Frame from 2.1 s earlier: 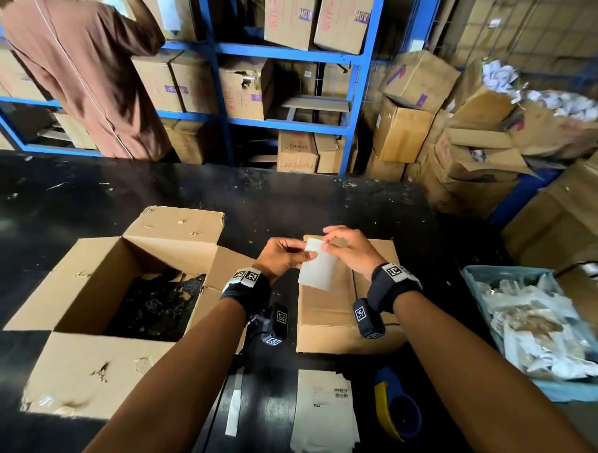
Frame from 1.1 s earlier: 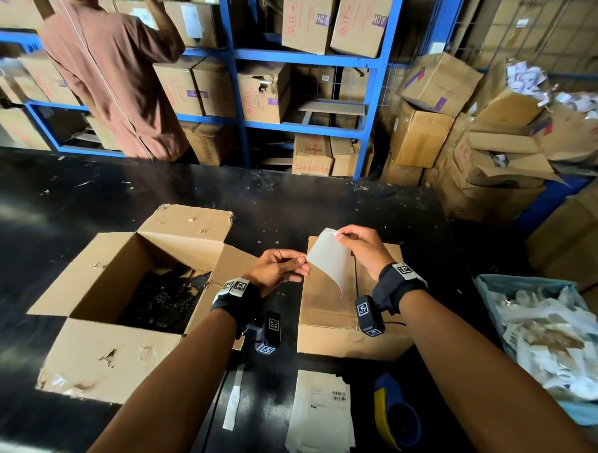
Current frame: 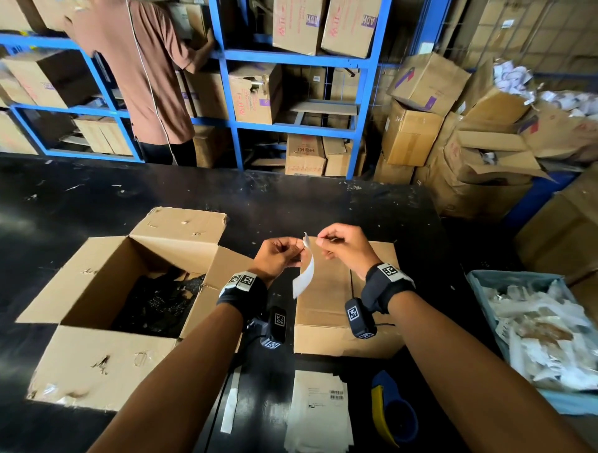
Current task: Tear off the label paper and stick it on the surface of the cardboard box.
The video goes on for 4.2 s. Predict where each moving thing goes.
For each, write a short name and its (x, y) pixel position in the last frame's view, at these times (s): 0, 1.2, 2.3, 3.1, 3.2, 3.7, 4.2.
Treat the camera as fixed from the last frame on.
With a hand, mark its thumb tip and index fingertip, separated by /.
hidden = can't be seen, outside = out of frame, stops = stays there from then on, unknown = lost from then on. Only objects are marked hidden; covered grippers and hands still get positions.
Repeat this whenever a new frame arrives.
white adhesive label: (305, 268) (303, 269) (309, 272) (333, 260) (333, 263) (334, 269) (359, 277)
white label backing paper: hidden hidden hidden (313, 272) (316, 269) (307, 274) (298, 317)
left hand: (301, 245)/(307, 248) (308, 250)/(313, 252) (309, 251)/(313, 254) (284, 272)/(297, 276) (296, 260)/(306, 274) (311, 274)/(296, 265) (284, 323)/(277, 314)
right hand: (320, 242)/(320, 239) (319, 249)/(316, 243) (321, 250)/(318, 250) (349, 245)/(346, 251) (346, 246)/(343, 252) (357, 250)/(352, 253) (390, 251)/(384, 256)

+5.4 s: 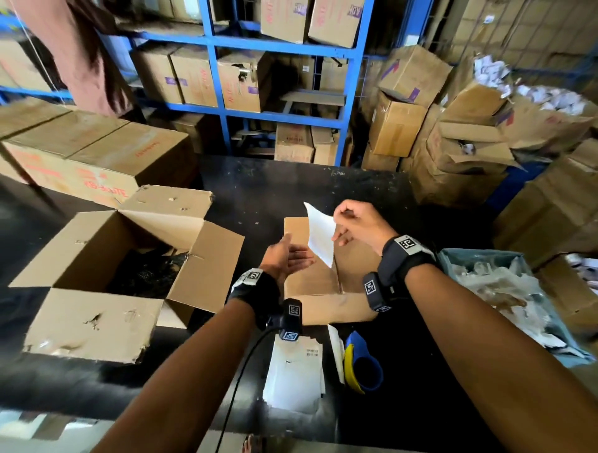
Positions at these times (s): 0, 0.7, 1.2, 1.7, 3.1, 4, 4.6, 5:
white adhesive label: (320, 234) (285, 215) (303, 231) (310, 242) (309, 254) stops
left hand: (291, 233)/(308, 254) (277, 204)/(280, 204) (297, 220)/(299, 215) (298, 240)/(291, 239) (295, 253)/(291, 249) (295, 252)/(281, 239) (299, 252)/(298, 236) (310, 266)/(300, 246)
right hand: (337, 218)/(337, 221) (316, 243)/(314, 228) (317, 222)/(318, 218) (322, 239)/(325, 225) (316, 252)/(322, 247) (319, 252)/(332, 244) (318, 275)/(314, 258) (321, 282)/(319, 264)

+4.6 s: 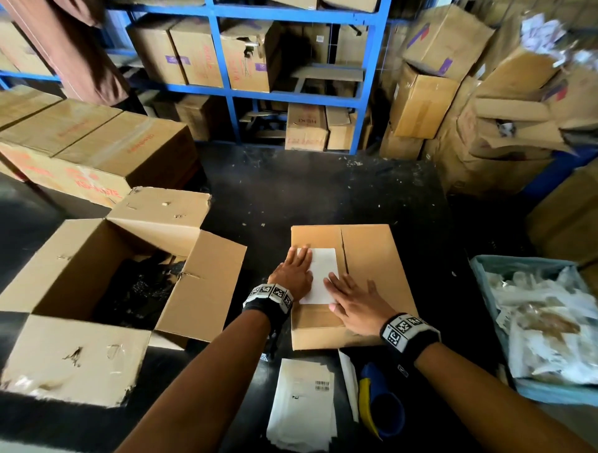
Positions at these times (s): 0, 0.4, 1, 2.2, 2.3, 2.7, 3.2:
left hand: (309, 272)/(308, 251) (320, 292)/(309, 265) (317, 326)/(314, 294) (310, 263)/(303, 243) (310, 264)/(303, 243) (316, 273)/(286, 254) (323, 296)/(298, 274)
right hand: (330, 304)/(326, 280) (334, 314)/(331, 289) (328, 303)/(326, 279) (325, 286)/(321, 263) (327, 295)/(320, 272) (371, 281)/(379, 257) (380, 290)/(410, 274)

